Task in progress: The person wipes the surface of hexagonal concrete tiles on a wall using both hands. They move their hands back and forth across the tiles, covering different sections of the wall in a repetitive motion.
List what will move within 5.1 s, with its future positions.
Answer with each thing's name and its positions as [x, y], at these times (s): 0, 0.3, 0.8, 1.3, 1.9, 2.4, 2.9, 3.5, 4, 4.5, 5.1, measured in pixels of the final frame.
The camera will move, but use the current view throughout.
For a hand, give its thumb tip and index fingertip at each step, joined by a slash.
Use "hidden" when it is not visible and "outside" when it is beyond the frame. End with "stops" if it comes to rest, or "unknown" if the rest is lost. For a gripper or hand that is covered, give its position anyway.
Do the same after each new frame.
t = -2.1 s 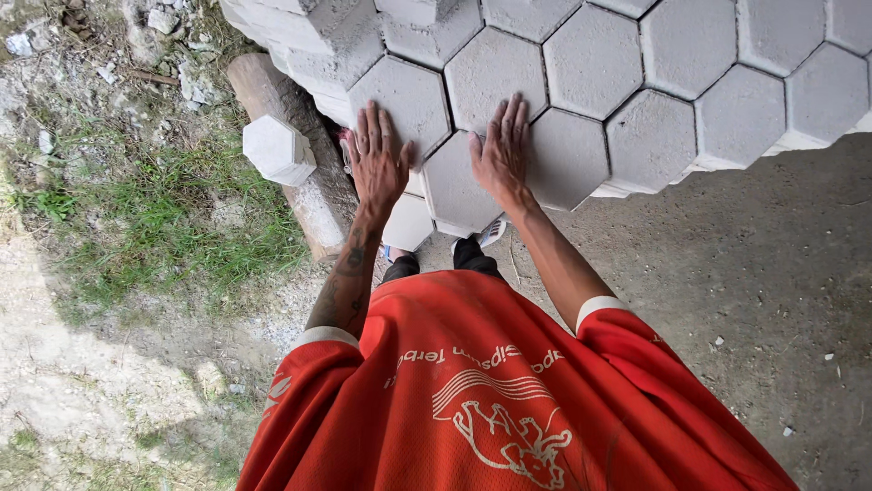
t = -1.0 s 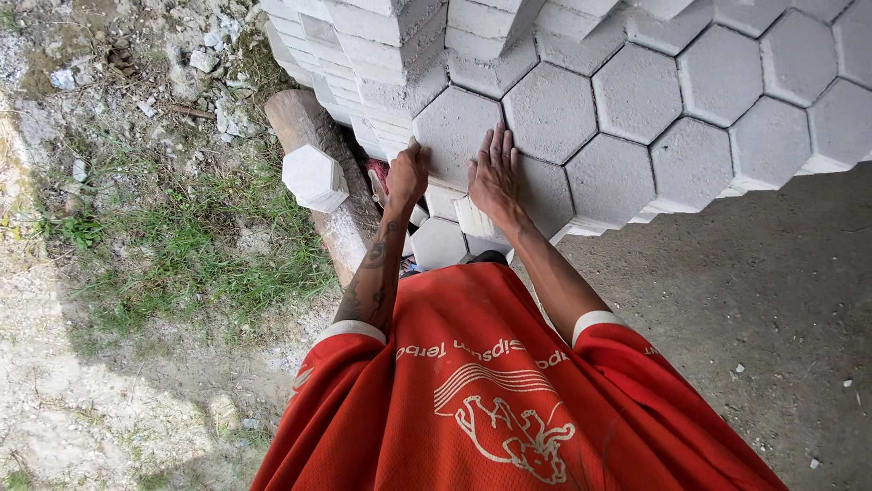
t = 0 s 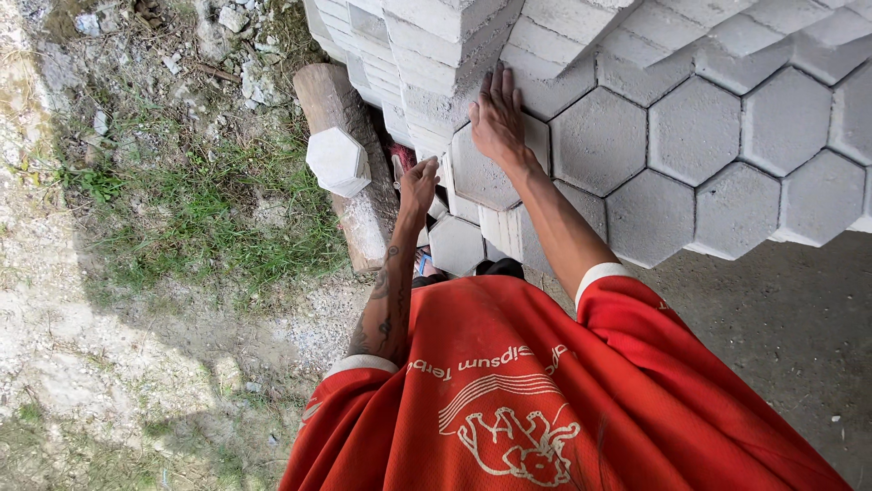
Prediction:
left hand: [435, 159]/[437, 158] [427, 156]/[430, 156] [401, 156]/[407, 155] [411, 187]/[418, 197] [435, 218]/[444, 211] [454, 251]/[460, 244] [470, 268]/[472, 258] [533, 267]/[545, 246] [550, 268]/[562, 242] [534, 290]/[533, 272] [637, 261]/[637, 235]
right hand: [473, 106]/[487, 74] [476, 106]/[482, 78] [438, 142]/[446, 108] [457, 152]/[473, 117] [488, 216]/[495, 187] [515, 252]/[543, 226] [540, 262]/[564, 240] [585, 252]/[621, 238] [600, 260]/[615, 226] [572, 328]/[557, 296] [654, 286]/[671, 255]

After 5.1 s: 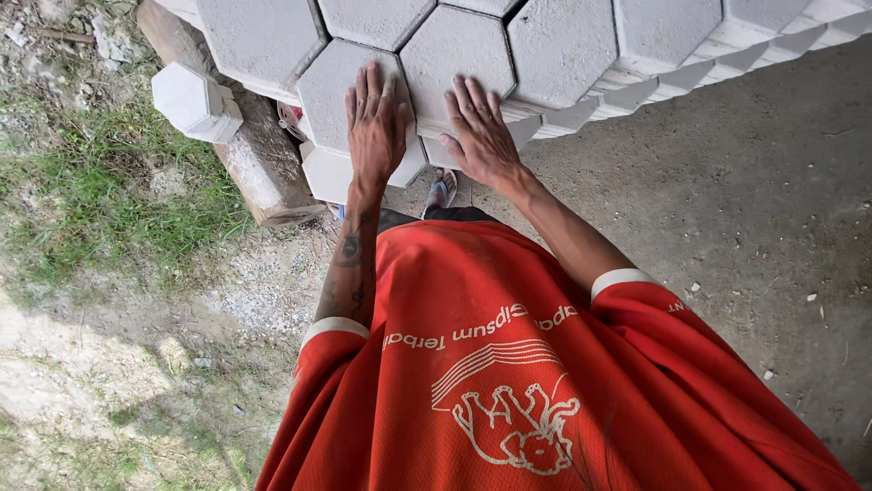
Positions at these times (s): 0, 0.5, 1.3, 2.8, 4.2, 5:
left hand: [402, 107]/[392, 74] [473, 102]/[470, 64] [517, 97]/[523, 60] [632, 59]/[631, 15] outside outside
right hand: [441, 138]/[445, 94] [513, 97]/[548, 60] [549, 99]/[589, 67] [668, 64]/[702, 21] [796, 5]/outside outside

